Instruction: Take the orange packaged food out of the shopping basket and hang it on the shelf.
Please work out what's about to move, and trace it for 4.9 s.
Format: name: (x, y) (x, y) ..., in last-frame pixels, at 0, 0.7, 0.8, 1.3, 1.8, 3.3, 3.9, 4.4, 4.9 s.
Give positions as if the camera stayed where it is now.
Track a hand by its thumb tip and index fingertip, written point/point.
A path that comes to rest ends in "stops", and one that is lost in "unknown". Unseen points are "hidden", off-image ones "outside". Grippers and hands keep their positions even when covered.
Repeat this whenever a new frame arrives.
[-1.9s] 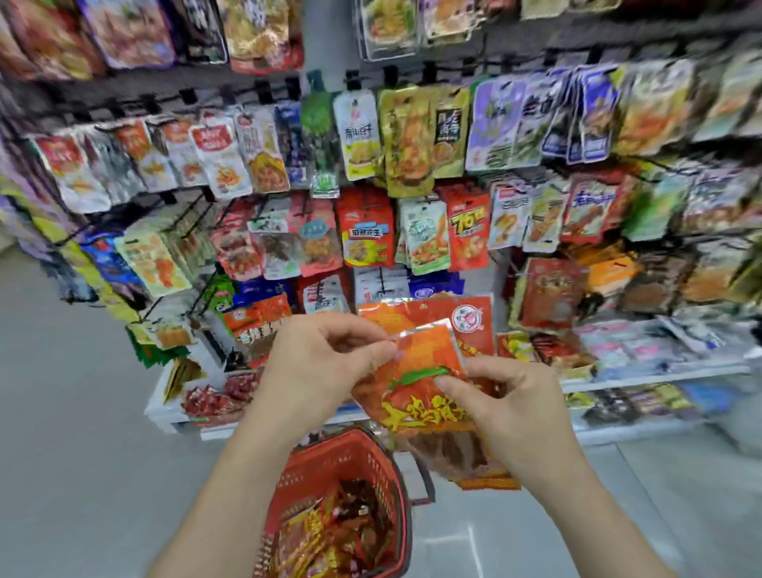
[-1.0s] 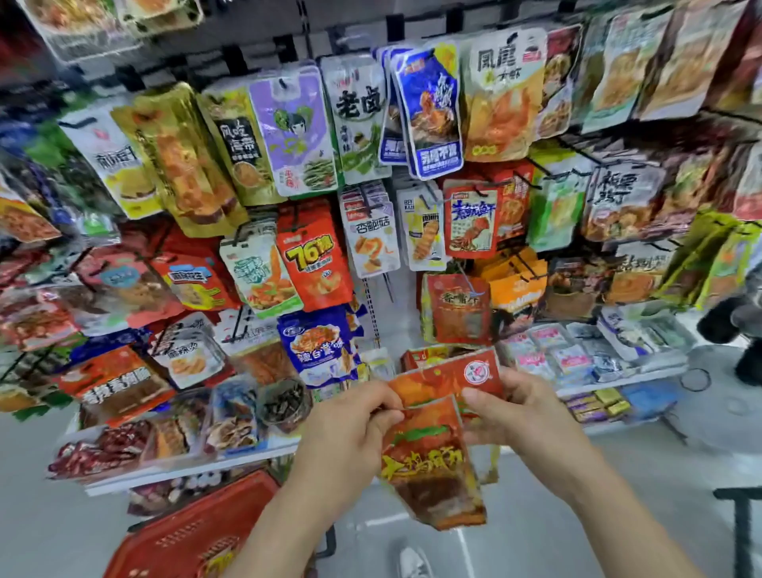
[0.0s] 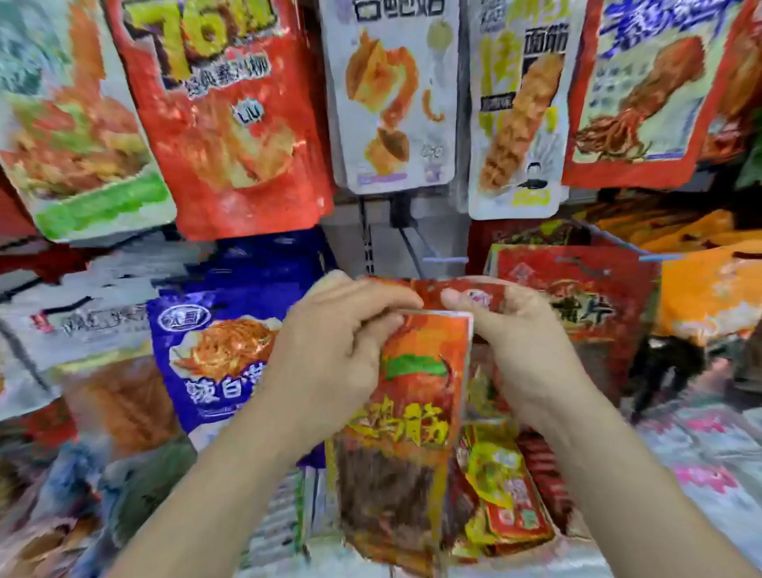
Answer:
orange snack packet: (479, 358) (447, 393) (449, 383) (460, 369) (452, 365) (431, 297) stops
orange snack packet: (399, 435) (373, 436) (373, 433) (396, 418) (384, 397) (411, 412) (420, 361) (434, 393) (425, 380)
left hand: (401, 314)/(428, 302) (392, 329)/(420, 285) (392, 329)/(424, 286) (418, 293)/(413, 245) (407, 269)/(395, 282) (417, 304)/(405, 314) (428, 271)/(423, 266) (413, 272)/(426, 274) (403, 316)/(399, 309)
right hand: (438, 294)/(440, 300) (441, 269)/(427, 270) (450, 266)/(433, 265) (442, 256)/(436, 264) (430, 262)/(429, 266) (440, 302)/(443, 315) (451, 255)/(453, 262) (451, 262)/(455, 274) (444, 305)/(429, 291)

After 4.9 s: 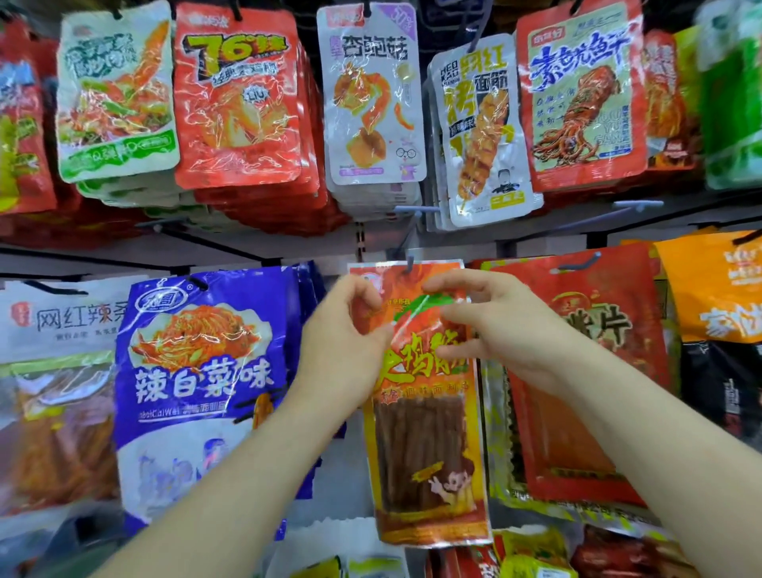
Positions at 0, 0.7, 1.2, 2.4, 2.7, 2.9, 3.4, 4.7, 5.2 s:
orange snack packet: (419, 403) (409, 369) (405, 364) hidden hidden hidden hidden hidden hidden
left hand: (391, 325)/(384, 305) (399, 366)/(396, 313) (380, 391)/(379, 340) unknown
right hand: (436, 309)/(417, 292) (416, 349)/(400, 305) (420, 385)/(411, 333) unknown

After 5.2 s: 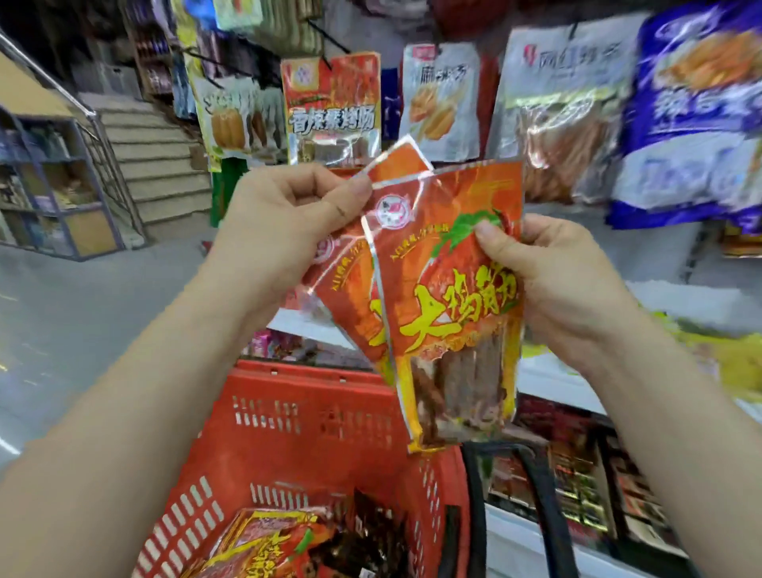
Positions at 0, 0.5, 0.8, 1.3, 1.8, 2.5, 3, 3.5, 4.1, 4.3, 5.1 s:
orange snack packet: (450, 307) outside outside outside outside outside outside outside outside outside outside
orange snack packet: (355, 286) outside outside outside outside outside outside outside outside (761, 222) outside
left hand: (374, 178)/(363, 212) (753, 227)/outside outside outside outside outside outside outside outside outside outside
right hand: (472, 230)/(460, 237) outside outside outside outside outside outside outside outside outside outside

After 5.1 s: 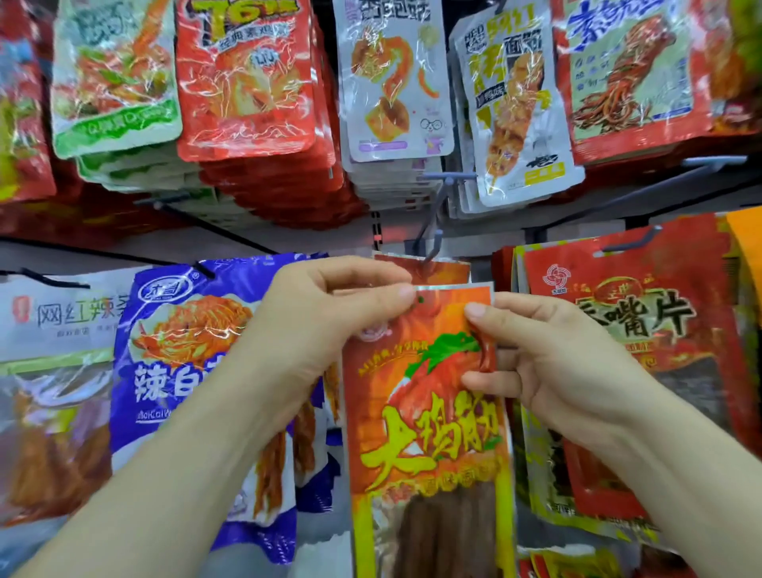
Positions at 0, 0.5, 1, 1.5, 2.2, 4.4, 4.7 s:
orange snack packet: (431, 453) (441, 388) (459, 404) (451, 412) (431, 384) hidden hidden
left hand: (420, 302)/(422, 288) (428, 244)/(440, 240) (436, 249)/(436, 248) (429, 386)/(430, 301) (397, 403)/(395, 317) unknown
right hand: (466, 316)/(445, 326) (471, 252)/(485, 213) (459, 254)/(449, 240) (481, 346)/(451, 305) (461, 373)/(452, 316) unknown

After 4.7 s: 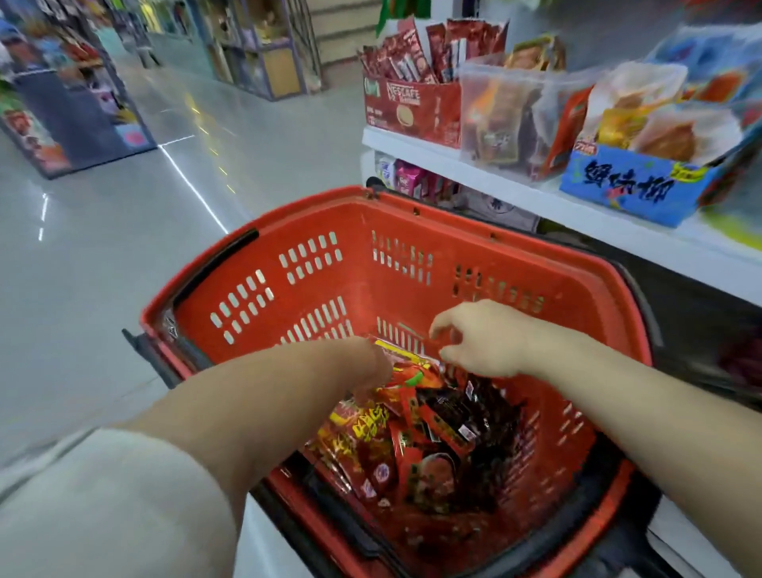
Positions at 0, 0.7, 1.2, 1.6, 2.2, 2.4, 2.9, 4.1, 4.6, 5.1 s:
orange snack packet: (405, 367) (448, 312) (471, 311) (485, 296) (488, 268) (517, 222) outside hidden hidden hidden
orange snack packet: hidden (367, 363) (379, 361) (399, 375) (394, 266) (399, 232) hidden hidden hidden hidden
left hand: (362, 400)/(370, 370) (428, 275)/(446, 262) (328, 417)/(389, 386) (358, 332)/(380, 335) (376, 232)/(385, 238) (383, 195)/(356, 120) outside unknown
right hand: (440, 352)/(430, 342) (418, 312)/(428, 255) (474, 287)/(476, 302) (493, 283)/(483, 291) (494, 217)/(488, 221) (531, 159)/(532, 130) unknown

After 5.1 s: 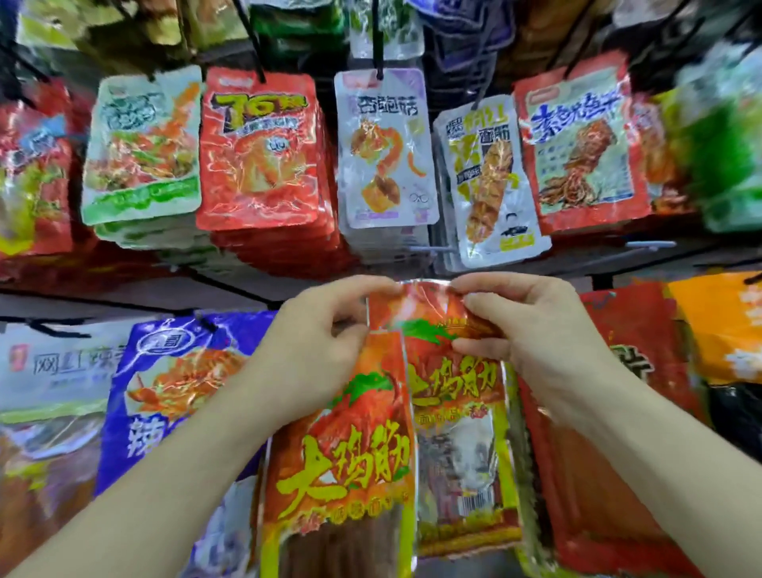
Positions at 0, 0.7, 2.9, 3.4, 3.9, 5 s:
orange snack packet: (455, 417) (469, 431) (501, 446) (487, 478) (465, 526) (482, 420)
orange snack packet: (343, 477) (376, 494) hidden hidden outside (400, 482)
left hand: (361, 326)/(408, 289) (383, 343)/(412, 299) unknown
right hand: (457, 298)/(446, 291) (450, 311)/(436, 303) (518, 423)/(506, 433) unknown

